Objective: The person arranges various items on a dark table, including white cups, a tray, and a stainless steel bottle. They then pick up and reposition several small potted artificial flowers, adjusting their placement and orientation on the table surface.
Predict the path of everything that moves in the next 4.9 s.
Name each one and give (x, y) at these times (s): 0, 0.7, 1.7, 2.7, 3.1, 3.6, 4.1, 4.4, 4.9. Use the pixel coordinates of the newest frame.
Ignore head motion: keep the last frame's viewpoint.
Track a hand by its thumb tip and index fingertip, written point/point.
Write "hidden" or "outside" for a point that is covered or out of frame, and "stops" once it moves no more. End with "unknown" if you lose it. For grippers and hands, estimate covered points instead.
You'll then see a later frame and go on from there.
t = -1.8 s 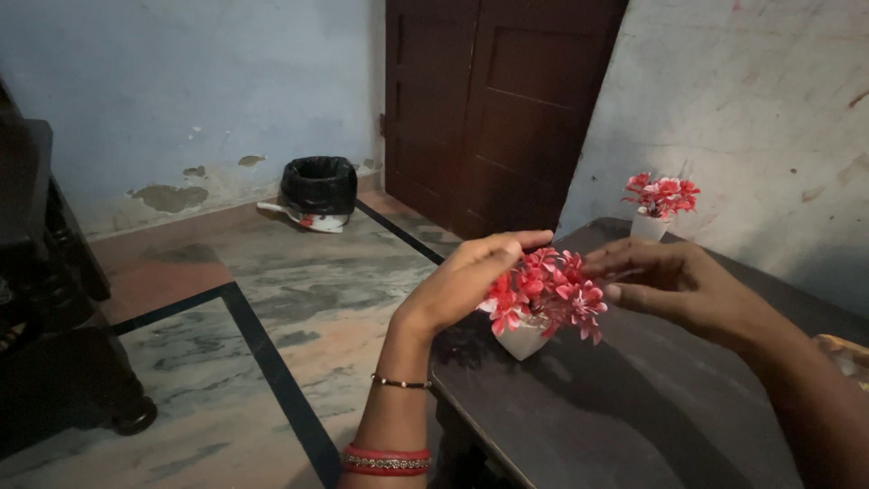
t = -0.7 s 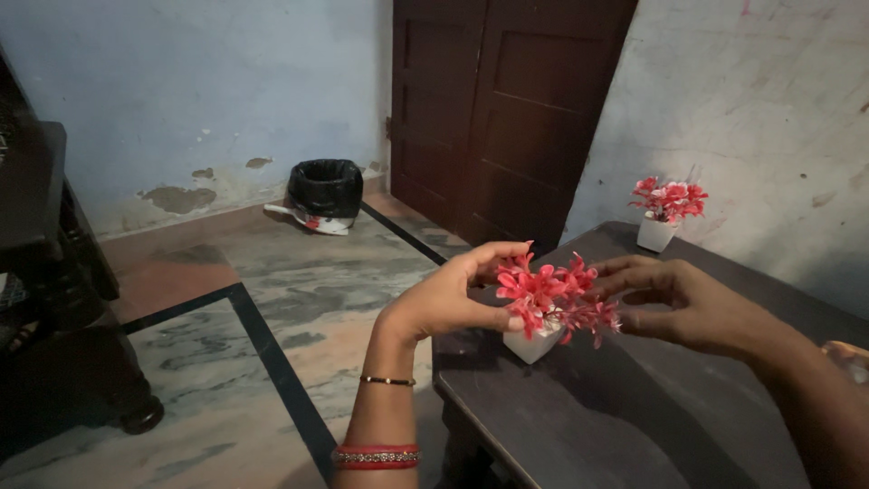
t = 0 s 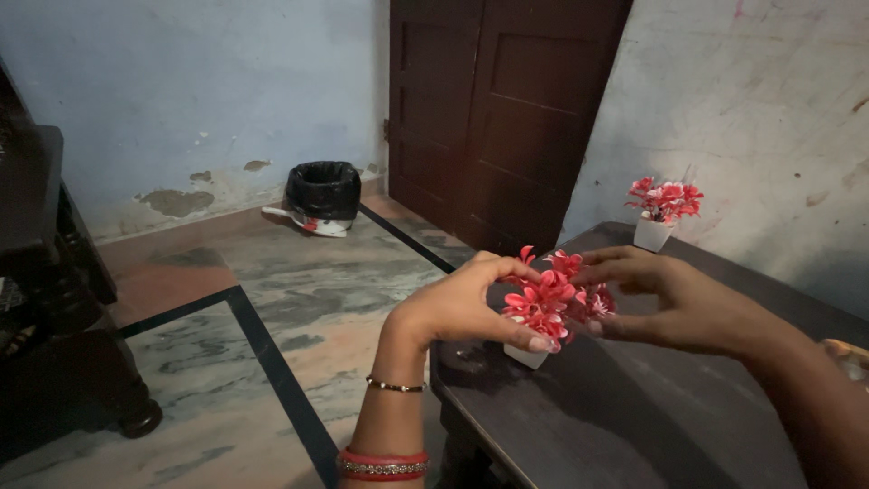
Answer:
left hand: (537, 349)/(534, 281) (540, 280)/(535, 282) (552, 261)/(565, 269) (547, 276)/(541, 255) (582, 324)/(577, 279) (563, 303)/(557, 281) (524, 269)/(551, 237) (525, 294)/(541, 264) (522, 313)/(506, 295)
right hand: (587, 329)/(570, 283) (544, 354)/(535, 272) (619, 284)/(574, 266) (603, 294)/(585, 275) (595, 292)/(589, 278) (599, 333)/(586, 317) (590, 273)/(566, 254) (569, 325)/(553, 280) (584, 318)/(563, 288)

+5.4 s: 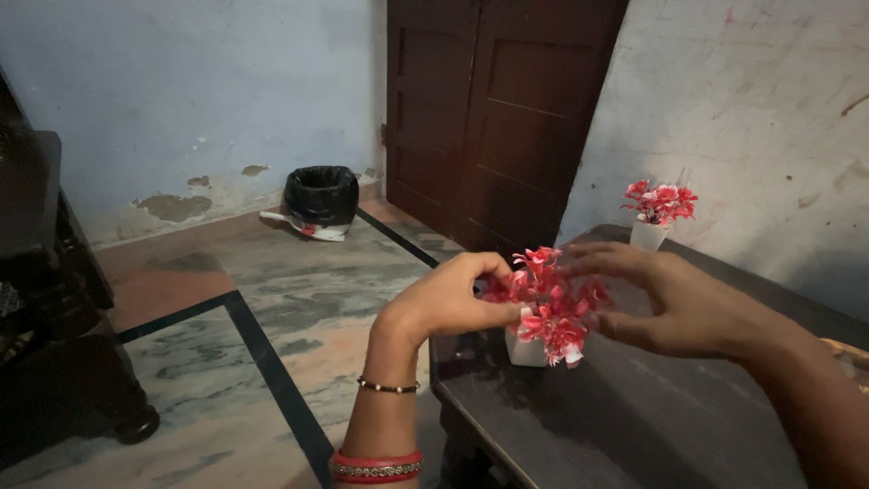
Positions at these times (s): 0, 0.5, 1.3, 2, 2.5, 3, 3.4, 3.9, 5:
left hand: (521, 317)/(513, 296) (544, 318)/(551, 272) (528, 316)/(536, 272) (508, 356)/(511, 289) (512, 346)/(520, 301) (515, 343)/(520, 313) (512, 344)/(517, 309) (510, 348)/(511, 314) (506, 233)/(510, 215)
right hand: (592, 328)/(560, 276) (560, 343)/(547, 286) (573, 356)/(555, 282) (601, 360)/(586, 312) (575, 360)/(567, 346) (558, 344)/(549, 333) (559, 340)/(553, 337) (556, 348)/(561, 340) (593, 314)/(571, 291)

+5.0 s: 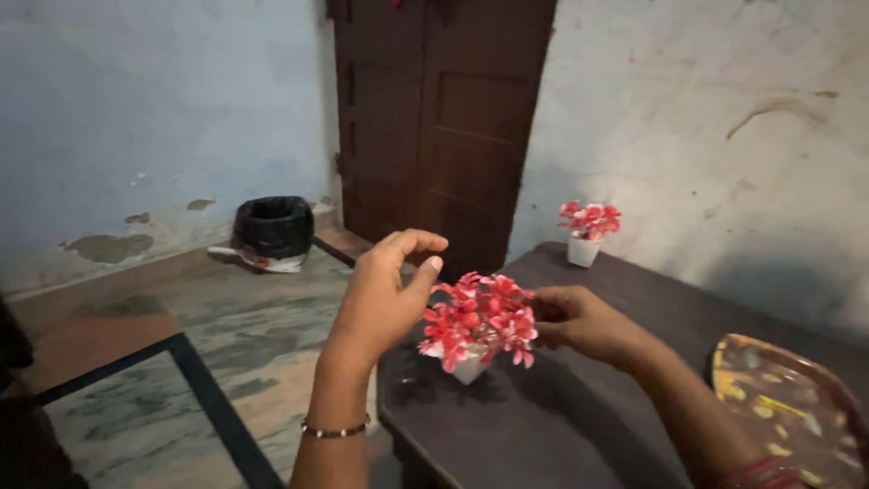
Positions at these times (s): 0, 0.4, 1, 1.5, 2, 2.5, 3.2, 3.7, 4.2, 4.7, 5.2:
smaller red artificial flowers in white pot: (588, 232) (588, 232) (588, 232) (594, 232) (592, 235) (595, 241) (602, 239) (602, 239) (600, 241) (603, 249) (605, 247)
left hand: (434, 261)/(438, 243) (649, 243)/(654, 235) (568, 269)/(561, 251) (582, 262)/(572, 236) (574, 258)/(573, 236) (570, 273)/(556, 252) (593, 309)/(581, 292) (591, 290)/(580, 271) (586, 266)/(578, 253) (586, 276)/(582, 258) (593, 278)/(581, 255)
right hand: (528, 330)/(508, 309) (616, 258)/(597, 244) (642, 256)/(636, 246) (605, 260)/(619, 240) (590, 261)/(594, 242) (598, 273)/(618, 248) (619, 311)/(626, 293) (613, 288)/(622, 275) (597, 270)/(603, 268) (598, 277)/(605, 256) (603, 280)/(619, 255)

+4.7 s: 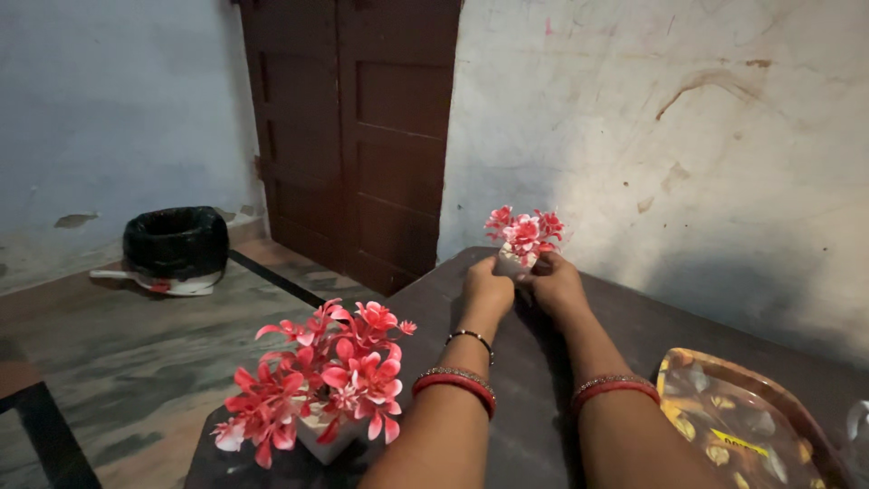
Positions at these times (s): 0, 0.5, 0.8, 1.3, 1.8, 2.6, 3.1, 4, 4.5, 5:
left hand: (503, 278)/(501, 258) (511, 280)/(499, 254) (517, 282)/(510, 258) (508, 281)/(500, 257) (514, 281)/(505, 258) (521, 282)/(506, 255) (517, 281)/(503, 257) (513, 282)/(499, 258) (519, 285)/(488, 256) (531, 304)/(505, 279)
right hand: (519, 278)/(528, 254) (525, 282)/(542, 252) (526, 282)/(532, 257) (527, 284)/(530, 262) (522, 285)/(528, 264) (522, 286)/(527, 266) (524, 285)/(528, 265) (522, 288)/(527, 268) (528, 292)/(535, 270) (540, 312)/(545, 288)

